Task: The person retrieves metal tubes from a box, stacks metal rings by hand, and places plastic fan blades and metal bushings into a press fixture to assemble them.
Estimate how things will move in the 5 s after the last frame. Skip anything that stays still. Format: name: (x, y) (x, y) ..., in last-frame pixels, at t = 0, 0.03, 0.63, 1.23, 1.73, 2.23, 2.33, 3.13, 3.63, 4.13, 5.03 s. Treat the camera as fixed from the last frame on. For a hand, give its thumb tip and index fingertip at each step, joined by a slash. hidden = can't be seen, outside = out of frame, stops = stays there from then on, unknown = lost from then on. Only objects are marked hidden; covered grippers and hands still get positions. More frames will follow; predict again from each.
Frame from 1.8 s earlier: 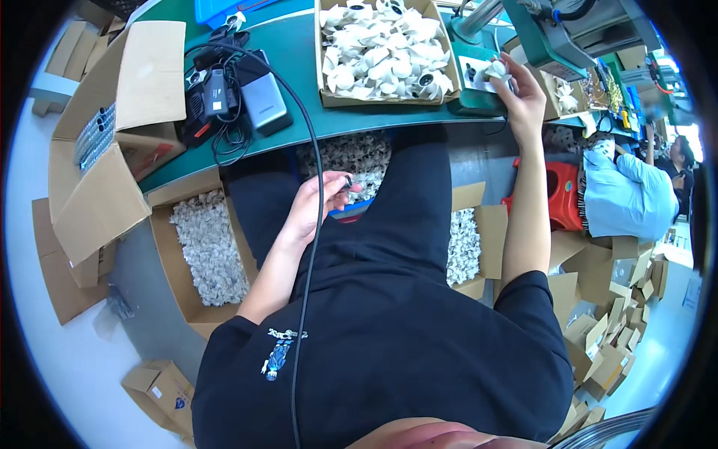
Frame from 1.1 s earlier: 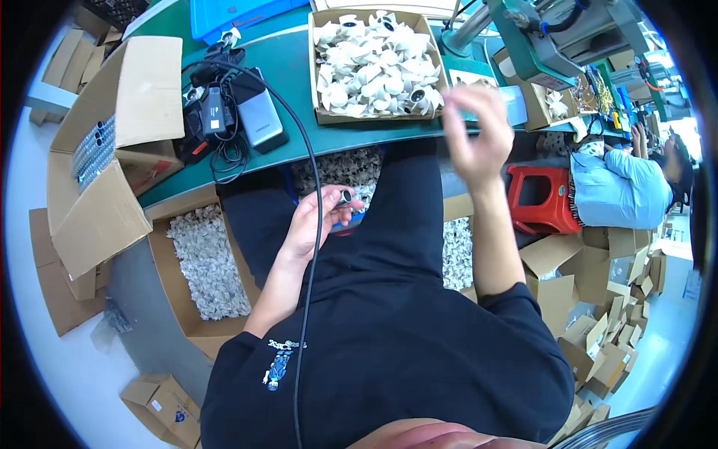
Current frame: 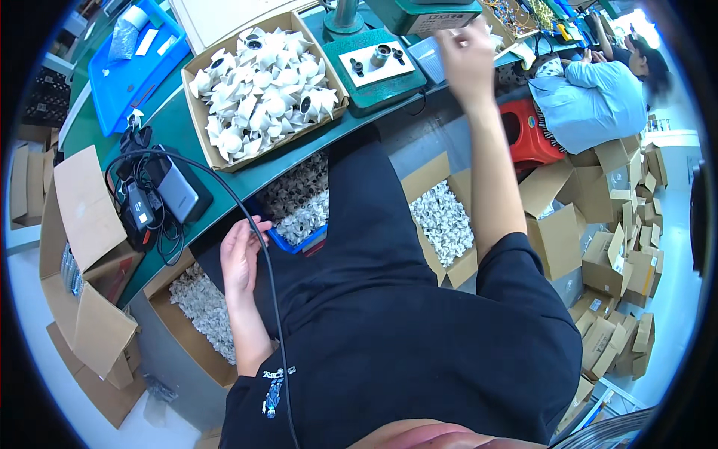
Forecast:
white plastic fan blade: hidden hidden hidden (451, 41) (393, 49) (406, 47) (406, 47) (364, 57) hidden hidden hidden
small metal ring: (251, 229) (250, 229) (234, 230) (236, 228) (238, 228) (241, 225) (240, 224) (249, 223) (252, 224) (338, 148) (384, 55)
left hand: (243, 222)/(258, 216) (238, 224)/(253, 218) (226, 229)/(237, 224) (228, 228)/(239, 221) (229, 226)/(241, 220) (233, 223)/(245, 216) (232, 222)/(244, 216) (241, 221)/(252, 216) (242, 222)/(259, 211) (305, 184)/(333, 161) (201, 236)/(206, 231)
right hand: (431, 31)/(434, 23) (449, 23)/(451, 17) (452, 24)/(448, 14) (454, 17)/(440, 19) (395, 37)/(387, 52) (410, 25)/(399, 26) (420, 20)/(414, 13) (348, 76)/(364, 46) (323, 84)/(328, 59) (345, 161)/(345, 140) (461, 25)/(463, 19)

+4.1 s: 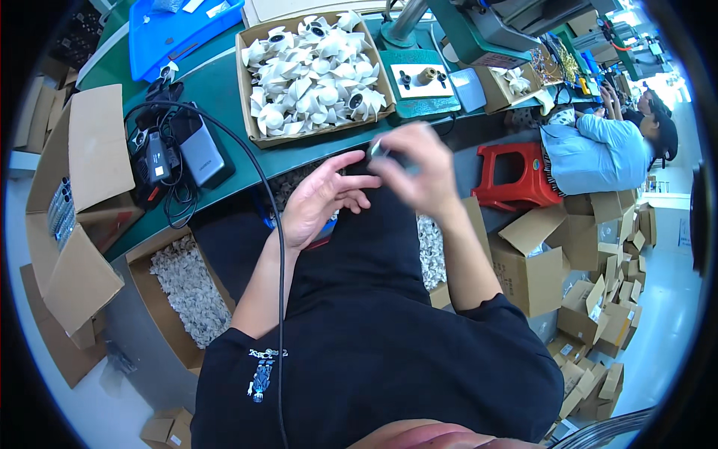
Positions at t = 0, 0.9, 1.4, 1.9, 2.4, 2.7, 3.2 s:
white plastic fan blade: hidden hidden (463, 75) (438, 74) stops
small metal ring: (376, 149) (430, 76) (430, 76) (430, 76) hidden hidden hidden
left hand: (339, 176)/(364, 161) (202, 209)/(207, 205) (212, 204)/(215, 203) (211, 206)/(214, 206) (213, 200)/(214, 204) (212, 199)/(212, 200) (207, 213)/(211, 214)
right hand: (379, 163)/(384, 143) (496, 64)/(498, 59) (470, 75)/(473, 66) (441, 81)/(445, 66) (441, 82)/(438, 67) (463, 63)/(463, 61) (439, 82)/(442, 61)

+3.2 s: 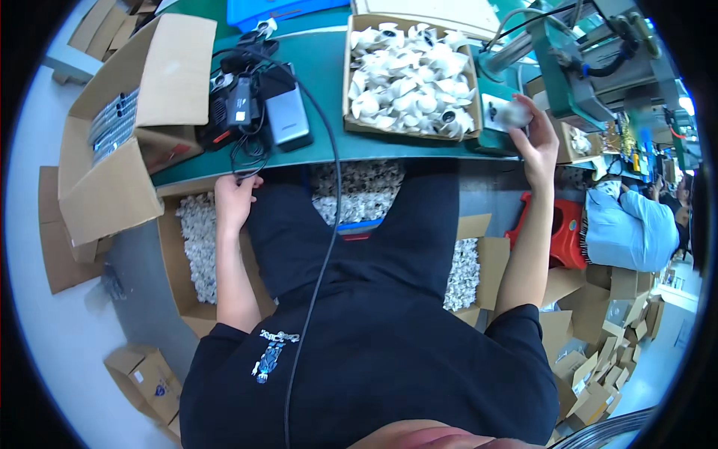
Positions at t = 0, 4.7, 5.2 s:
left hand: (259, 175)/(262, 178) (354, 287)/(292, 92) (414, 254)/(362, 47)

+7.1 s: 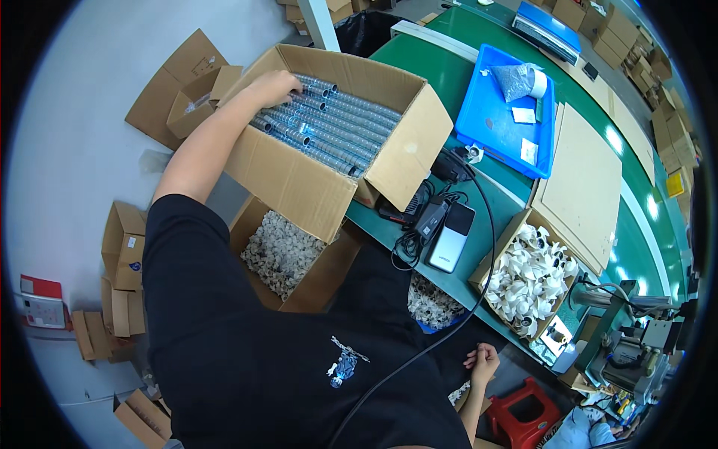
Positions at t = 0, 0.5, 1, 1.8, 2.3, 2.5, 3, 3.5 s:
tube-shaped stack of metal rings: (307, 101) (328, 111) (333, 104) (431, 182) (509, 271) (508, 336) (470, 310) hidden
small metal ring: hidden hidden hidden (470, 140) (541, 257) (515, 341) (558, 339) hidden
left hand: (288, 100)/(298, 91) (327, 120)/(338, 101) (342, 117)/(344, 104) (454, 127)/(481, 161) (534, 241)/(536, 280) (514, 343)/(498, 349) (480, 315)/(462, 321) (381, 317)/(365, 321)
right hand: (482, 344)/(478, 346) (483, 342)/(479, 343) (485, 342)/(481, 344) outside (475, 448)/(467, 448) (507, 375)/(516, 366) (552, 338)/(559, 336) (552, 329)/(555, 330)

